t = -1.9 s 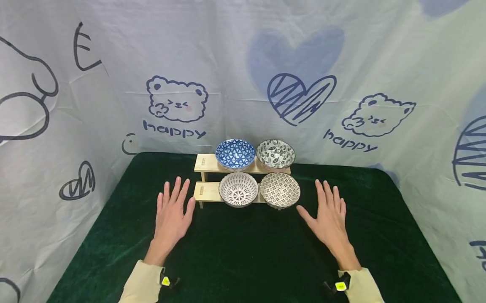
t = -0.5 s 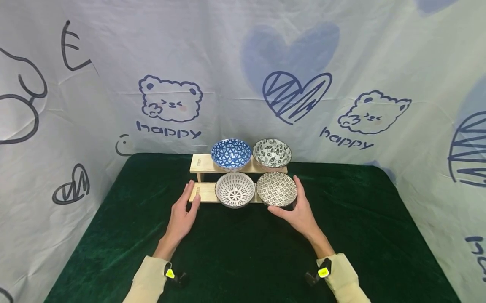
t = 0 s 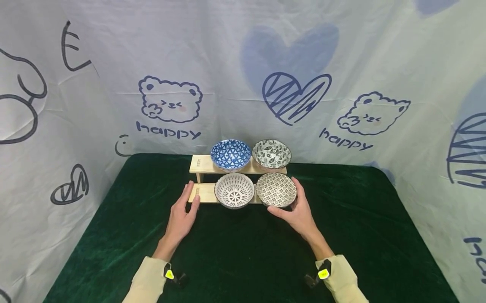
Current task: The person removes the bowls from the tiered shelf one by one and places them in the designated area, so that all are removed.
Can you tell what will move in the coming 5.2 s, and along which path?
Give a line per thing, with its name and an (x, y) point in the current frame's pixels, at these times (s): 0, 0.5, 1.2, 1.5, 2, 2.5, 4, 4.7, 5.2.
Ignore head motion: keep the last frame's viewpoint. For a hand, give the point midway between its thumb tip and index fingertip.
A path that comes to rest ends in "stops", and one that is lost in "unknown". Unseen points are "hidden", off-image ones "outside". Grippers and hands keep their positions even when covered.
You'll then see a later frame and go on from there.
brown lattice-patterned bowl: (276, 190) (276, 190) (276, 191) (276, 191) (276, 191) (278, 191) (307, 188) (312, 180) (310, 177)
right hand: (279, 189) (279, 189) (278, 189) (278, 190) (278, 190) (279, 190) (307, 188) (311, 179) (309, 177)

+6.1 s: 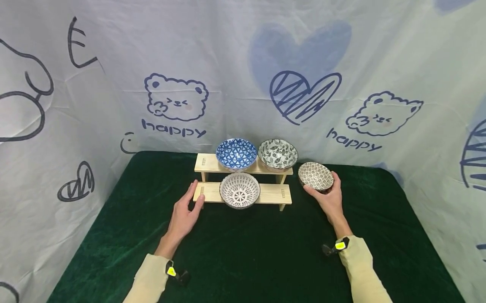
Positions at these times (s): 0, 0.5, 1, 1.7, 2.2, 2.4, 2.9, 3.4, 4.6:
right hand: (314, 177) (319, 183) (318, 193) (298, 191) (276, 193) (266, 194) (251, 191) (248, 189) (243, 187)

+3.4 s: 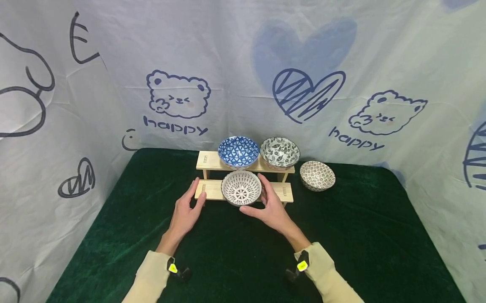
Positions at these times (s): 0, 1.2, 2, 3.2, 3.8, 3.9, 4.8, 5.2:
white bowl with radial pattern: (241, 189) (242, 188) (242, 188) (241, 188) (243, 187) (244, 187) (256, 190) (261, 190)
right hand: (250, 187) (245, 185) (245, 185) (245, 186) (246, 186) (246, 185) (257, 188) (263, 189)

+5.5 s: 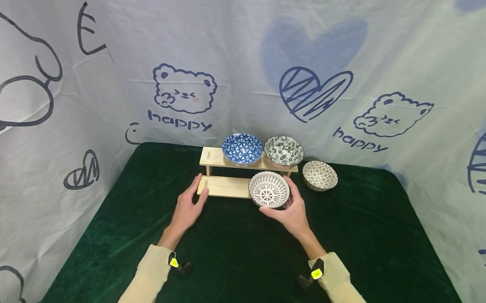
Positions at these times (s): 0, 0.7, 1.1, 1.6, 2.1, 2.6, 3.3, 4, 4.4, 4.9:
white bowl with radial pattern: (269, 189) (278, 191) (283, 191) (291, 192) (301, 192) (319, 190) (340, 184) (355, 182) (362, 182) (360, 182)
right hand: (270, 189) (278, 190) (284, 192) (291, 192) (301, 192) (318, 190) (337, 184) (351, 182) (357, 181) (357, 182)

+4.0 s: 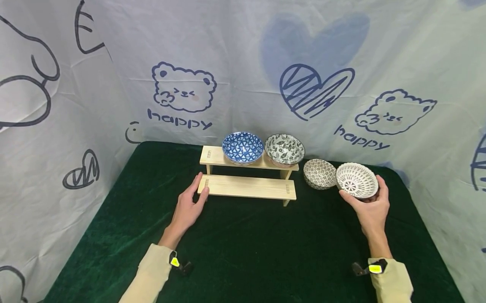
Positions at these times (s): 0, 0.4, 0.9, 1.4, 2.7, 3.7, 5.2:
right hand: (353, 181) (358, 180) (358, 180) (355, 182) (361, 184) (320, 170) (288, 152)

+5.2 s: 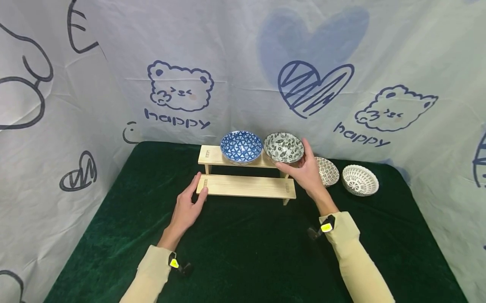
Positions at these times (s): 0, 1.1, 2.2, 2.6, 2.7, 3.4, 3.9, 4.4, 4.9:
dark green floral bowl: (284, 148) (284, 148) (288, 149) (291, 151) (292, 152) (301, 160) (312, 169) (322, 180) (334, 194)
right hand: (287, 150) (285, 149) (290, 151) (292, 153) (293, 153) (301, 160) (312, 169) (322, 181) (333, 193)

